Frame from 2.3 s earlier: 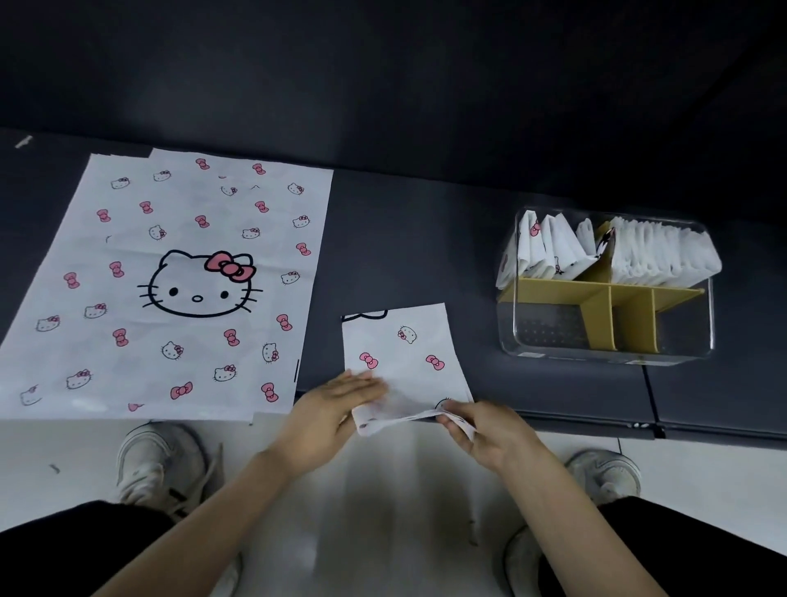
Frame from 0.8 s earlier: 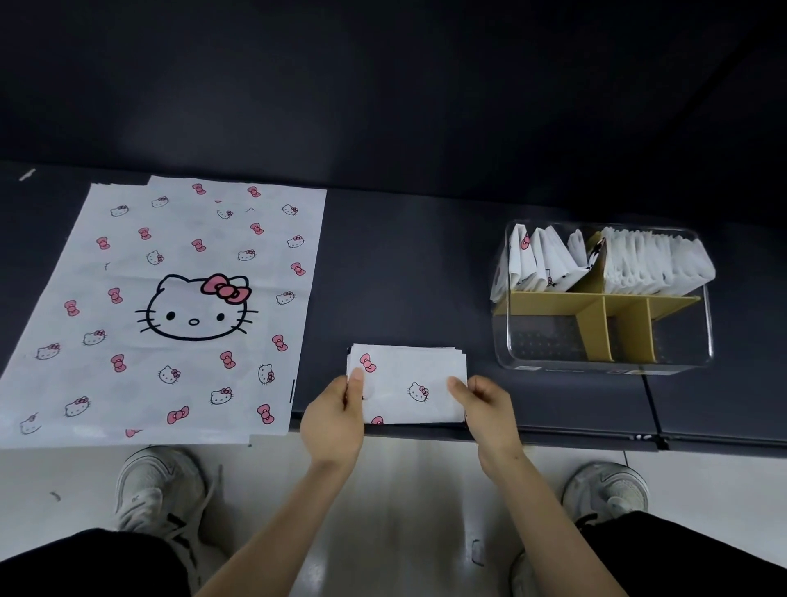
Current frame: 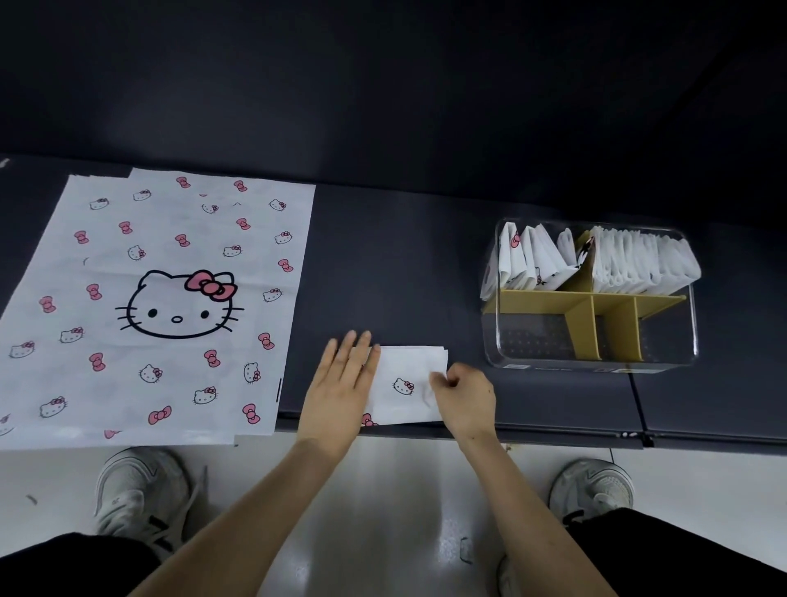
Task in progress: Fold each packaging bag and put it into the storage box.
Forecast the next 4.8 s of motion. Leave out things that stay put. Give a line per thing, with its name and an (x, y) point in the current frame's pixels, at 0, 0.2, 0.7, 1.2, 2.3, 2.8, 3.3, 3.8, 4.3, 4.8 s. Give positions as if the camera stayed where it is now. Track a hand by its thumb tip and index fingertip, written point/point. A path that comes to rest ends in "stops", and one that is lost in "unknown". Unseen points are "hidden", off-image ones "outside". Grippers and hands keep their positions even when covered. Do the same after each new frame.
white Hello Kitty packaging bag: (393, 384) (394, 385) (391, 386) (395, 388) (394, 389) (390, 374) (389, 375) (394, 384) (391, 395) (443, 386)
left hand: (337, 389)/(364, 342) (350, 395)/(363, 354) (377, 392)/(376, 358) (377, 388)/(375, 357) (373, 405)/(385, 386) (366, 371)/(358, 376) (356, 371)/(353, 386) (352, 389)/(363, 357) (382, 401)/(368, 365) (443, 376)/(431, 372)
right hand: (440, 376)/(454, 391) (441, 376)/(453, 390) (424, 372)/(437, 342) (420, 361)/(423, 352) (420, 398)/(425, 371) (414, 372)/(442, 396) (413, 372)/(432, 398) (411, 379)/(429, 397) (417, 385)/(423, 396) (469, 369)/(461, 376)

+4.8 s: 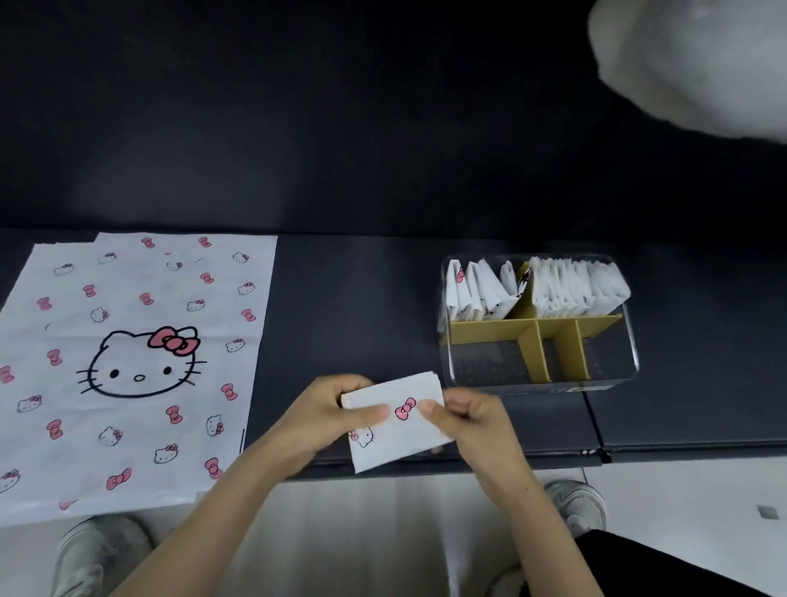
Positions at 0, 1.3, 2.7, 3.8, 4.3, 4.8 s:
white Hello Kitty packaging bag: (396, 421) (502, 258) hidden hidden hidden hidden
white Hello Kitty packaging bag: (133, 366) (133, 366) (161, 363) (337, 419) (334, 419) (336, 379)
left hand: (394, 411)/(384, 408) (483, 302)/(479, 298) (175, 469)/(148, 411) (209, 409)/(193, 428) (290, 463)/(293, 428) (307, 416)/(297, 392)
right hand: (420, 401)/(413, 409) (515, 284)/(516, 283) (229, 451)/(255, 422) (396, 377)/(395, 398) (418, 403)/(420, 417) (346, 414)/(348, 398)

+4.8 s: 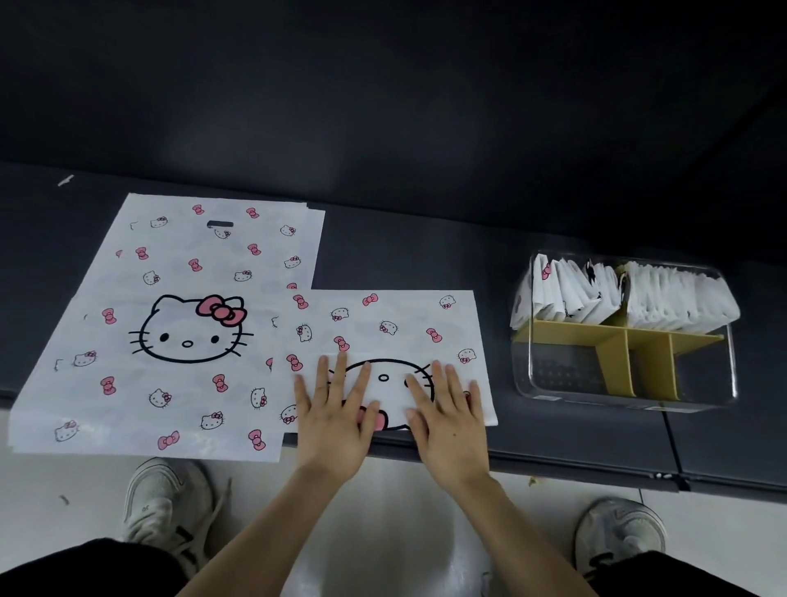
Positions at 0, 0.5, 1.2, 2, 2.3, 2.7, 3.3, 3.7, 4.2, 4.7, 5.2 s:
white Hello Kitty packaging bag: (384, 359) (388, 364) (399, 375) (413, 384) (411, 388) (421, 400) (417, 398) (417, 399) (412, 396) (410, 400) (407, 418)
left hand: (373, 395)/(361, 368) (386, 410)/(367, 372) (404, 439)/(410, 418) (345, 381)/(355, 366) (335, 382)/(330, 364) (343, 404)/(342, 375) (334, 409)/(365, 363) (377, 404)/(361, 368) (379, 404)/(359, 372) (376, 408)/(360, 369) (365, 395)/(381, 355)
right hand: (413, 398)/(411, 382) (469, 419)/(479, 403) (443, 428)/(450, 434) (472, 386)/(487, 374) (468, 406)/(477, 378) (473, 399)/(475, 412) (474, 398)/(491, 423) (471, 390)/(490, 420) (399, 402)/(404, 378) (435, 354)/(448, 336) (444, 401)/(468, 410)

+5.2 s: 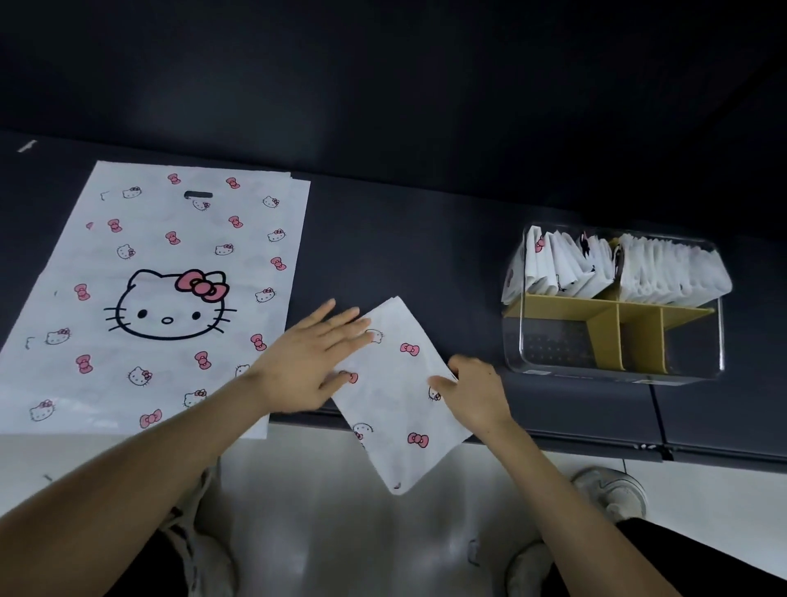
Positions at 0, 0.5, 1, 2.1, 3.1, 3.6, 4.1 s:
white Hello Kitty packaging bag: (396, 394) (402, 376) (401, 372) (404, 378) (401, 382) (397, 394) (411, 391)
left hand: (353, 371)/(370, 331) (360, 407)/(377, 397) (349, 374)/(347, 348) (351, 369)/(343, 375) (394, 374)/(384, 344) (389, 377)/(396, 344) (389, 422)/(401, 392)
right hand: (434, 376)/(458, 385) (434, 405)/(434, 409) (434, 373)/(460, 349) (454, 371)/(453, 393) (411, 378)/(414, 358) (425, 377)/(436, 379) (428, 421)/(432, 426)

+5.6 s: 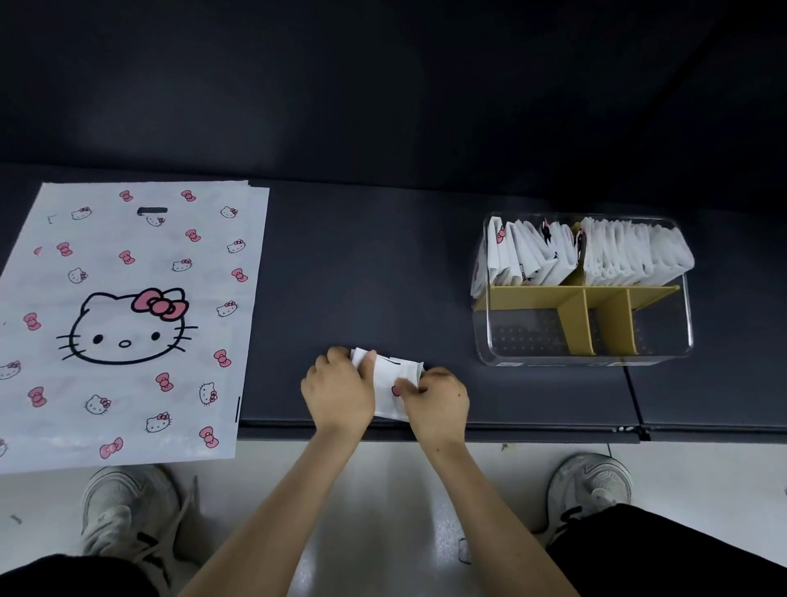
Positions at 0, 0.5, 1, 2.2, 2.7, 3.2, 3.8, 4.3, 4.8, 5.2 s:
white Hello Kitty packaging bag: (389, 384) (471, 354) (660, 314) (553, 246) (550, 250) hidden hidden hidden hidden hidden
white Hello Kitty packaging bag: (124, 325) (124, 325) (124, 325) (124, 325) (124, 325) (130, 325) (313, 320) (345, 328) (347, 355) (351, 355)
left hand: (366, 353)/(345, 365) (442, 303)/(447, 326) (584, 269)/(592, 254) (530, 266)/(532, 254) (494, 273)/(500, 257) (222, 382)/(180, 347) (274, 372)/(252, 403) (123, 328)/(178, 342) (181, 336)/(176, 363) (222, 350)/(194, 321)
right hand: (401, 381)/(422, 400) (491, 345)/(487, 340) (693, 301)/(690, 311) (554, 241)/(558, 249) (555, 240)/(564, 251) (339, 371)/(358, 358) (291, 385)/(302, 370) (411, 327)/(402, 336) (425, 357)/(420, 378) (439, 363)/(448, 387)

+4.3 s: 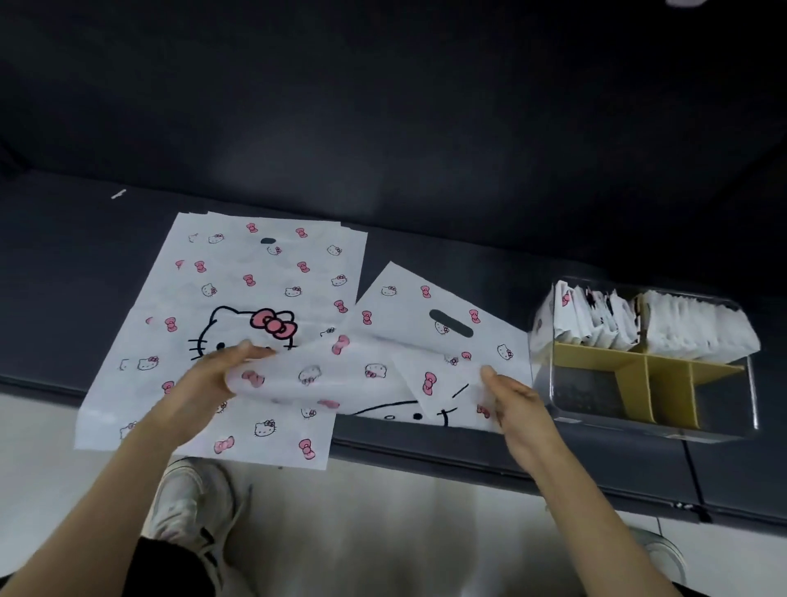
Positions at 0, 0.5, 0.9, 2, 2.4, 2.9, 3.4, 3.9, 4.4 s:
white Hello Kitty packaging bag: (400, 363) (407, 393) (408, 395) (403, 368) (394, 368) (398, 366) (404, 367) (409, 373) (433, 382)
left hand: (259, 337)/(283, 355) (287, 350)/(279, 373) (310, 367)/(288, 339) (369, 397)/(359, 392) (368, 405)/(361, 381) (377, 405)/(361, 374) (388, 414)/(361, 378) (381, 414)/(364, 356) (412, 433)/(412, 445)
right hand: (479, 370)/(469, 377) (486, 400)/(481, 420) (499, 409)/(509, 432) (479, 386)/(492, 409) (480, 378)/(498, 404) (484, 380)/(498, 403) (434, 414)/(431, 401) (471, 428)/(485, 444) (486, 436)/(476, 450)

